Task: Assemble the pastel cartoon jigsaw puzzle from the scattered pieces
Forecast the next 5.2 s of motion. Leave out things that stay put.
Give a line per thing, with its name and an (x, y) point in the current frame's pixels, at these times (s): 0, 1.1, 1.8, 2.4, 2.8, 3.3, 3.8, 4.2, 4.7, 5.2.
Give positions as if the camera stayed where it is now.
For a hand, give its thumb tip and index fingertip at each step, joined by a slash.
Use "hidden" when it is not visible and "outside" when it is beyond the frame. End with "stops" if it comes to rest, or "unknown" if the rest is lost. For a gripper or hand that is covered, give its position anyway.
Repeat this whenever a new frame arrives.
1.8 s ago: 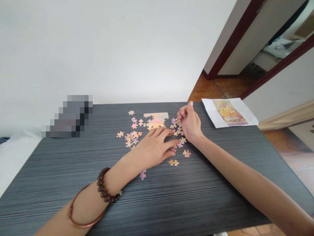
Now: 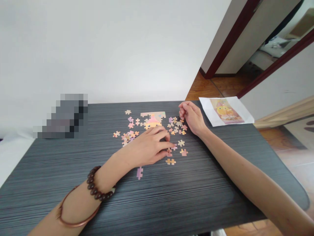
left hand: (171, 152)/(175, 148) (144, 134)/(149, 119) (133, 146)/(136, 123) (130, 131)/(135, 128) (131, 136)/(135, 120) (127, 140)/(133, 125) (124, 143)/(129, 134) (123, 144)/(125, 139) (128, 139)/(128, 141) (129, 140)/(128, 141)
right hand: (182, 102)/(180, 108) (176, 112)/(172, 114) (166, 126)/(160, 122) (171, 119)/(166, 120) (174, 116)/(171, 120) (172, 118)/(169, 122) stops

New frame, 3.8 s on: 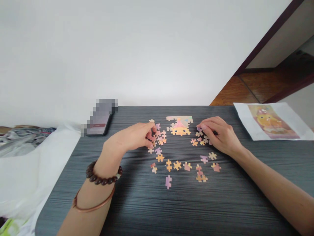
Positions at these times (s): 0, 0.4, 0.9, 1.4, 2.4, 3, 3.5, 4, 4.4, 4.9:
small orange puzzle piece: hidden hidden hidden hidden (169, 145) (169, 145) (171, 141) (171, 138) stops
left hand: (152, 146)/(155, 137) (151, 146)/(152, 142) (156, 143)/(156, 145) (156, 143)/(155, 144) (163, 144)/(164, 144) (164, 147)/(165, 146) (167, 144)/(165, 145) (170, 143)/(164, 144) (166, 139)/(165, 128) (163, 142)/(164, 123)
right hand: (202, 127)/(197, 130) (202, 127)/(197, 130) (202, 127)/(197, 130) (202, 127)/(197, 130) (201, 128)/(197, 131) (201, 128)/(197, 131) (201, 128)/(196, 132) (204, 123)/(203, 130) (202, 123)/(197, 120) (201, 124)/(196, 120)

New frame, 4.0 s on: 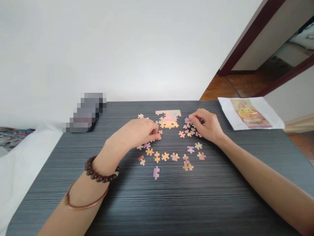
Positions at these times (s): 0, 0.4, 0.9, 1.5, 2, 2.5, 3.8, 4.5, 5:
pale yellow-green puzzle piece: (198, 146) (198, 146) (198, 146) (198, 146) (198, 146) (196, 146) (171, 134) (171, 131) (169, 127)
left hand: (158, 137)/(152, 138) (154, 133)/(153, 123) (152, 136)/(153, 118) (149, 136)/(151, 119) (150, 136)/(151, 119) (151, 137)/(152, 122) (169, 134)/(169, 137) (168, 133)/(168, 135) (165, 130)/(165, 129)
right hand: (190, 116)/(190, 124) (189, 117)/(185, 115) (188, 117)/(184, 115) (187, 122)/(186, 115) (198, 146)/(195, 142) (195, 148)/(193, 147) (173, 134)/(173, 134) (174, 132)/(170, 131) (173, 128)/(169, 126)

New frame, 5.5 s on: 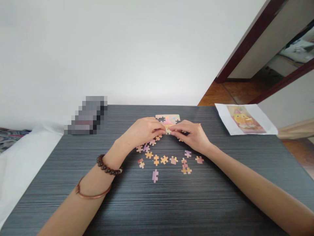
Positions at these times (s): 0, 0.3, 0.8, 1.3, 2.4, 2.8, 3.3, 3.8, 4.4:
pale yellow-green puzzle piece: (168, 131) (168, 131) (164, 121) stops
left hand: (165, 131)/(164, 132) (165, 131)/(164, 133) (161, 125)/(160, 120) stops
right hand: (173, 132)/(167, 132) (173, 131)/(169, 132) (170, 120)/(166, 123) (167, 120)/(163, 121) (167, 120)/(165, 122) (168, 122)/(163, 123) (168, 123)/(161, 123) (167, 124)/(162, 123) (169, 123)/(164, 124)

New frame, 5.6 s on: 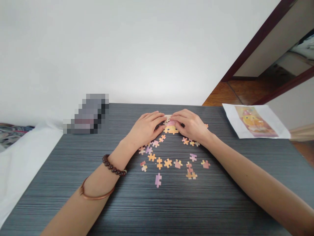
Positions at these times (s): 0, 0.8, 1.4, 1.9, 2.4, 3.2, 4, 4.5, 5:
left hand: (164, 126)/(166, 119) (165, 126)/(165, 117) (165, 126)/(166, 119) (164, 126)/(166, 122) (164, 126)/(166, 121) (165, 127)/(162, 119) (160, 119)/(161, 120) stops
right hand: (175, 121)/(169, 122) (168, 122)/(168, 122) (170, 120)/(167, 121) (172, 118)/(169, 118) (176, 116)/(172, 115) (179, 109)/(177, 113) (169, 124)/(167, 118) stops

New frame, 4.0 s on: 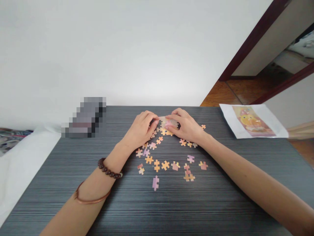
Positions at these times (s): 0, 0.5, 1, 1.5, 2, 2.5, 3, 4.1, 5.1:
left hand: (157, 121)/(158, 122) (160, 124)/(165, 123) (159, 122)/(163, 124) (165, 122)/(162, 124) (164, 123)/(162, 124) (164, 124)/(162, 123) (163, 122)/(162, 122) (160, 117)/(162, 119) (166, 118)/(166, 122)
right hand: (166, 126)/(165, 120) (166, 127)/(164, 119) (167, 126)/(164, 119) (166, 126)/(164, 120) (166, 126)/(164, 120) (166, 126)/(165, 121) (167, 126)/(167, 126) (193, 95)/(182, 112) (170, 122)/(173, 124)

